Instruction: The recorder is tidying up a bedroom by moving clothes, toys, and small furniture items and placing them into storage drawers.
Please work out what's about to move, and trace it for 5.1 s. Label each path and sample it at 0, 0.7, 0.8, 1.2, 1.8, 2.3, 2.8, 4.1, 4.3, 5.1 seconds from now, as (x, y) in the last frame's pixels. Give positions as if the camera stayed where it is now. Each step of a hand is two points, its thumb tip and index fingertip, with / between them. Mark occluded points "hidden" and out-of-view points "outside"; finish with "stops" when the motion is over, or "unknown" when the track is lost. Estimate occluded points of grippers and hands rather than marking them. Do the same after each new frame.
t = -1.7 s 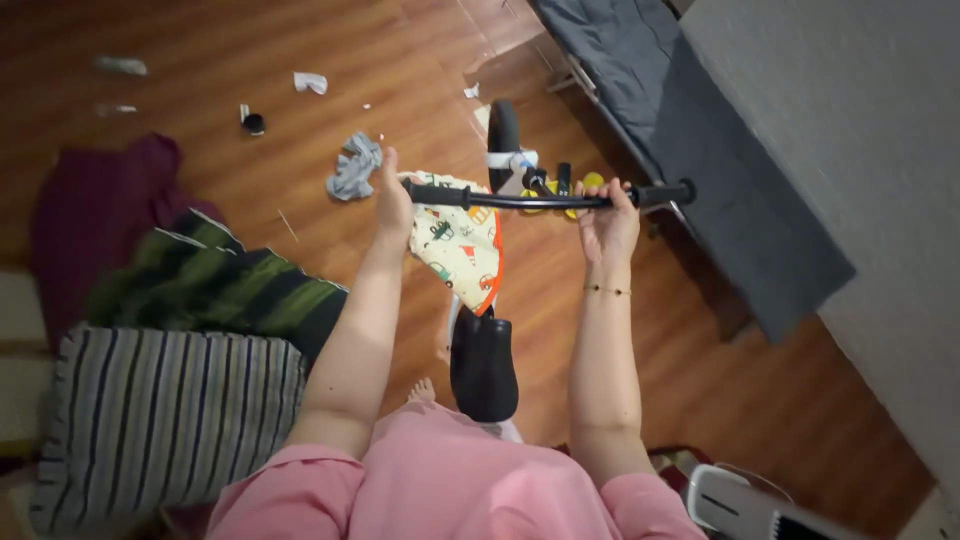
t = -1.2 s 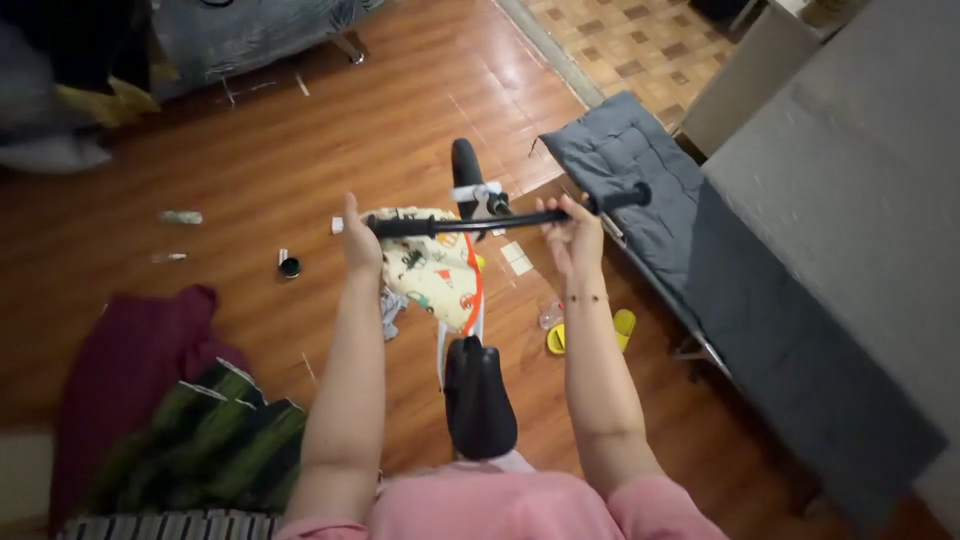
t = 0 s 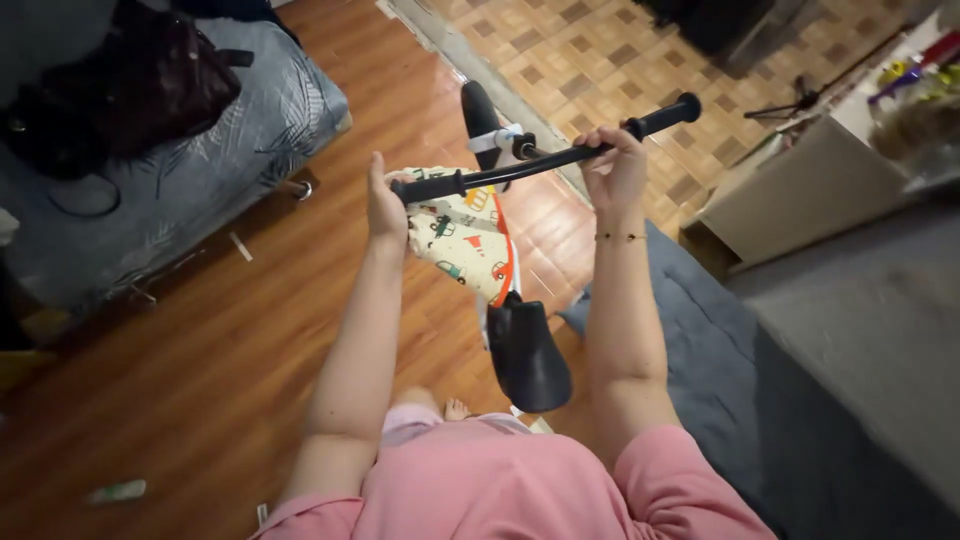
white balance bike with black handlebar and seat: (509, 237) (529, 14) outside outside outside outside outside outside outside outside
cream vehicle-print cloth with orange trim: (462, 240) (498, 12) outside outside outside outside outside outside outside outside
left hand: (368, 159)/(402, 184) outside outside outside outside outside outside outside outside outside
right hand: (602, 131)/(617, 124) outside outside outside outside outside outside outside outside outside

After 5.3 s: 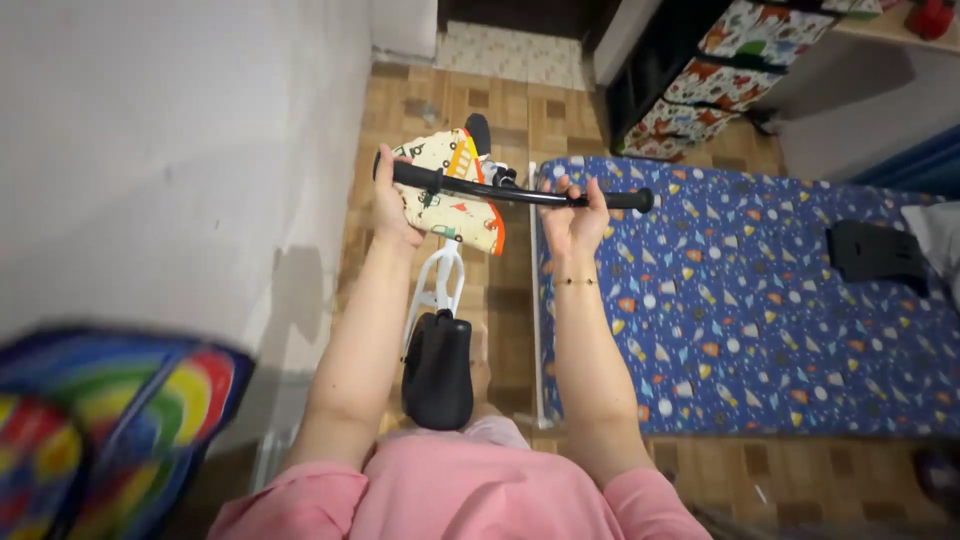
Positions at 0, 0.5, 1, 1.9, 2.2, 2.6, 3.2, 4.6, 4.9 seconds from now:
white balance bike with black handlebar and seat: (454, 245) (474, 76) (436, 12) (417, 38) (417, 36) (414, 39) (409, 36) (427, 34) (427, 34)
cream vehicle-print cloth with orange trim: (450, 199) (442, 40) outside (415, 21) (413, 15) (407, 24) (415, 36) outside outside
left hand: (390, 150)/(415, 152) (385, 5)/(402, 17) outside (387, 5)/(390, 10) (390, 1)/(387, 5) (382, 7)/(374, 14) (399, 32)/(394, 32) outside outside
right hand: (594, 181)/(584, 188) (572, 11)/(556, 18) outside (477, 9)/(471, 10) (473, 13)/(467, 17) (462, 10)/(456, 12) outside/(442, 3) outside outside

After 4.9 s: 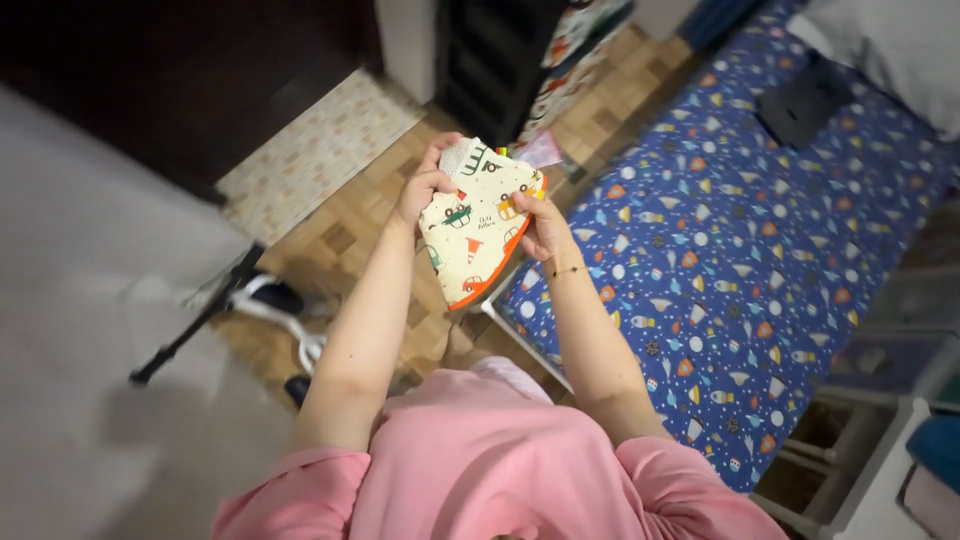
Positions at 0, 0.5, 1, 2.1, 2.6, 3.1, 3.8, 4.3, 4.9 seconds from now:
cream vehicle-print cloth with orange trim: (477, 220) (601, 88) (595, 70) (622, 70) (604, 76) (605, 77) (602, 97) (594, 109) (591, 80)
black drawer with animal-print front: hidden hidden hidden (597, 58) (597, 58) (585, 87) (601, 120) (593, 132) (580, 101)
left hand: (451, 192)/(468, 154) (552, 87)/(594, 104) (582, 77)/(593, 101) (606, 83)/(604, 86) (589, 90)/(587, 93) (588, 91)/(586, 94) (593, 94)/(582, 97) (578, 126)/(577, 118) (607, 108)/(609, 111)
right hand: (515, 195)/(500, 181) (628, 113)/(616, 97) (622, 88)/(622, 84) (603, 116)/(591, 107) (586, 123)/(576, 115) (586, 133)/(578, 127) (610, 128)/(617, 129) (573, 125)/(583, 115) (589, 134)/(582, 124)

